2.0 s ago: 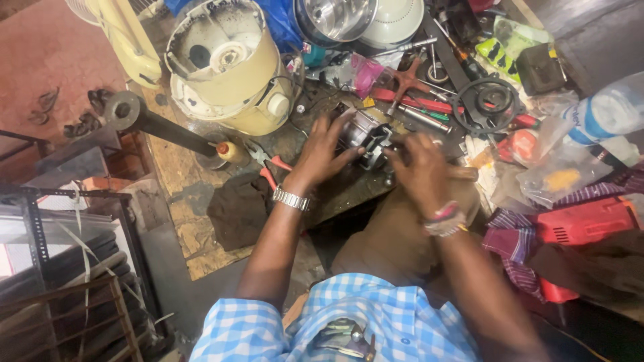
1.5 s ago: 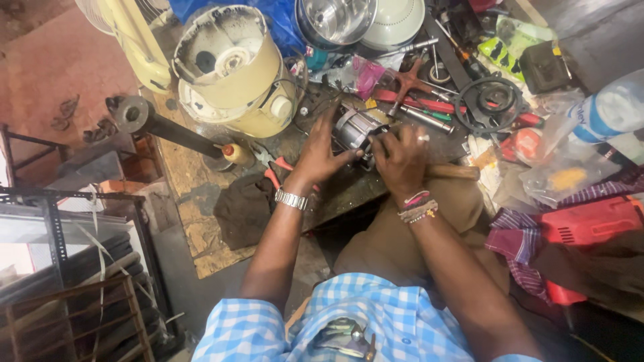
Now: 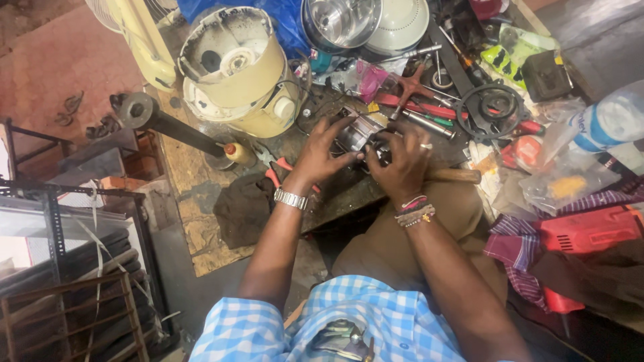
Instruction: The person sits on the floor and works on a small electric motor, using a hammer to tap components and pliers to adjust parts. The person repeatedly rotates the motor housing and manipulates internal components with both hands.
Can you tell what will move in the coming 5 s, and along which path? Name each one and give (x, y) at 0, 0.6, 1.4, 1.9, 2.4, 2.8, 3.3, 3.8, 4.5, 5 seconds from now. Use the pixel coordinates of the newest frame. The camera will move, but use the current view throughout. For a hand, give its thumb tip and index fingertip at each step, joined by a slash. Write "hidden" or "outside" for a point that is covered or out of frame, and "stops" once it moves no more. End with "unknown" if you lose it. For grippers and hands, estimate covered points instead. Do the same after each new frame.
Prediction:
red cross socket wrench: (411, 86) (411, 86) (411, 86) (411, 86) (411, 86) (411, 86) (410, 78) (437, 76) (421, 179) (411, 171)
left hand: (359, 159)/(350, 115) (359, 158)/(343, 110) (356, 156)/(350, 115) (359, 155)/(357, 122) (376, 155)/(357, 120) (378, 161)/(355, 119) (379, 162)/(359, 123) (378, 161)/(359, 121) (379, 165)/(359, 123) (377, 167)/(358, 124)
right hand: (371, 144)/(380, 142) (369, 146)/(379, 140) (370, 145)/(378, 140) (373, 142)/(380, 138) (392, 134)/(396, 124) (421, 103)/(427, 88) (428, 85)/(425, 79) (437, 91)/(442, 68) (424, 196)/(434, 180) (417, 185)/(426, 169)

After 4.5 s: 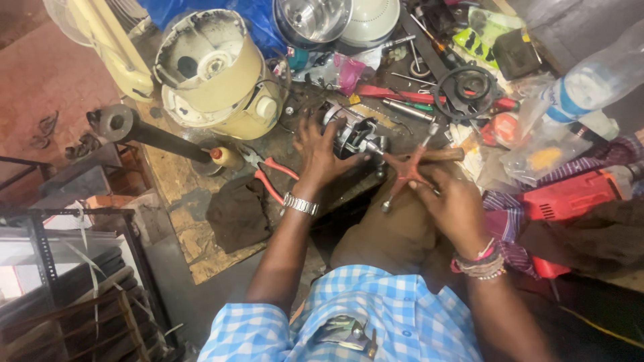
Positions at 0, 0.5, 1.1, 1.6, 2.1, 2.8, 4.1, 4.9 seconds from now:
red cross socket wrench: (408, 168) (398, 161) (395, 161) (453, 146) (514, 147) (528, 141) (525, 146) (525, 146)
right hand: (412, 185)/(421, 169) (405, 174)/(412, 158) (403, 174)/(407, 161) (460, 163)/(469, 154) (518, 161)/(528, 152) (537, 161)/(544, 152) (354, 140)/(362, 136) (375, 148)/(388, 132)

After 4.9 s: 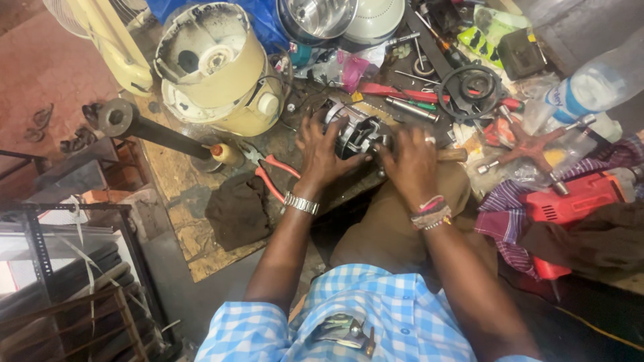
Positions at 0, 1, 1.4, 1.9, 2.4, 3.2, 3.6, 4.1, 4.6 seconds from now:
small electric motor: (351, 130) (352, 131) (353, 134) (331, 110) (327, 109) (328, 112) (333, 109) stops
red cross socket wrench: (529, 147) (529, 147) (529, 147) (529, 147) (529, 147) (529, 147) (529, 147) (512, 135) (396, 129)
left hand: (367, 161)/(345, 119) (369, 156)/(342, 117) (370, 159)/(340, 121) (326, 110)/(311, 103) (324, 109)/(309, 101) (324, 113)/(310, 103) (329, 110)/(314, 99) stops
right hand: (379, 147)/(393, 131) (418, 155)/(422, 141) (409, 153)/(410, 143) (385, 146)/(388, 132) (350, 129)/(354, 117) (355, 136)/(368, 122) (544, 172)/(555, 160) (530, 160)/(536, 149) (420, 146)/(413, 129)

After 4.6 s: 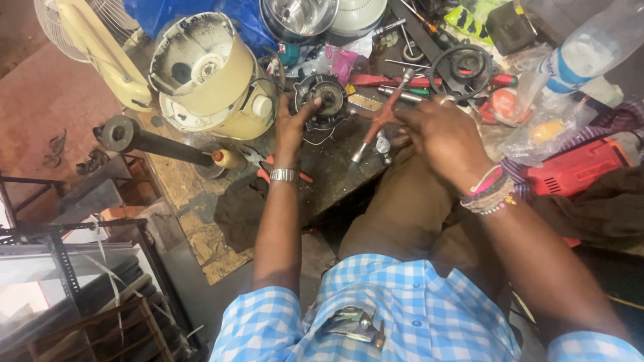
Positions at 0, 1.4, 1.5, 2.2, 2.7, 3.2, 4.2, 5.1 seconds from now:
small electric motor: (321, 102) (321, 103) (321, 105) (326, 107) (321, 107) (320, 105) (332, 114) (350, 119)
ball-peen hammer with wooden handle: (406, 139) (406, 139) (406, 139) (406, 139) (406, 139) (406, 139) (404, 140) (439, 111)
red cross socket wrench: (383, 116) (370, 123) (370, 130) (376, 137) (491, 144) (558, 144) (553, 143) (553, 143)
left hand: (317, 101)/(301, 91) (320, 106)/(301, 97) (319, 107)/(301, 98) (325, 114)/(303, 99) (318, 109)/(300, 97) (317, 107)/(302, 97) (336, 122)/(306, 100) (356, 149)/(326, 95)
right hand: (409, 130)/(400, 113) (384, 134)/(387, 125) (386, 145)/(384, 132) (387, 147)/(392, 142) (505, 162)/(509, 144) (571, 181)/(578, 160) (399, 151)/(397, 128) (342, 146)/(371, 95)

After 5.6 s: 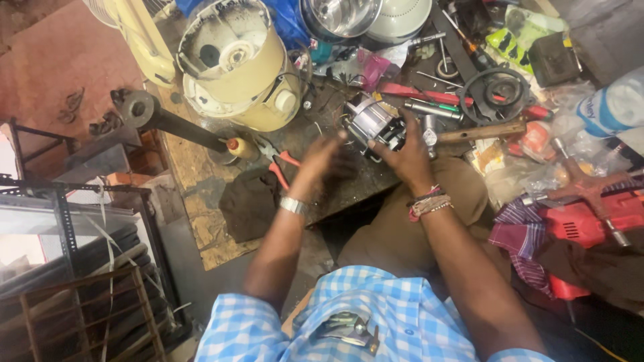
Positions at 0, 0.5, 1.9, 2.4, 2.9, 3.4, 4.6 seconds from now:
small electric motor: (373, 124) (371, 122) (383, 122) (390, 120) (375, 120) (359, 117) (355, 124)
left hand: (340, 136)/(336, 138) (367, 118)/(360, 110) (405, 148)/(358, 107) (409, 146)/(344, 103) (389, 130)/(351, 93) (355, 120)/(331, 104) (350, 129)/(329, 113)
right hand: (370, 144)/(402, 108) (371, 148)/(399, 108) (419, 127)/(407, 116) (417, 126)/(408, 121) (409, 129)/(400, 121) (384, 147)/(397, 118) (367, 155)/(392, 123)

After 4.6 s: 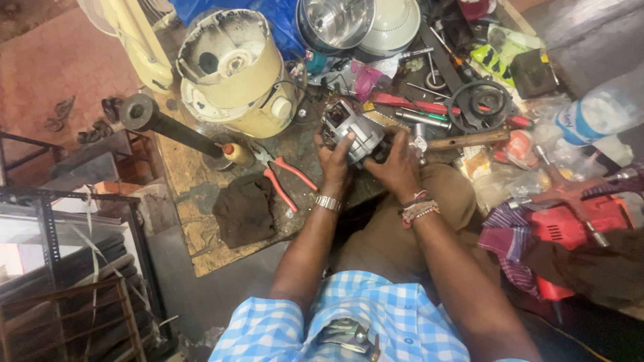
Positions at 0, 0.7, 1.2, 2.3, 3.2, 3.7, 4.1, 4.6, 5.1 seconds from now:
left hand: (349, 136)/(327, 121) (349, 129)/(331, 113) (349, 130)/(333, 113) (336, 124)/(326, 119) (337, 126)/(332, 116) (323, 120)/(338, 115) (313, 121)/(329, 115) (317, 122)/(333, 118) (320, 126)/(335, 121)
right hand: (365, 162)/(389, 130) (365, 159)/(390, 126) (374, 153)/(390, 134) (369, 157)/(380, 149) (353, 169)/(385, 119) (382, 152)/(409, 118) (456, 122)/(459, 108) (303, 207)/(304, 199) (289, 186)/(293, 171)

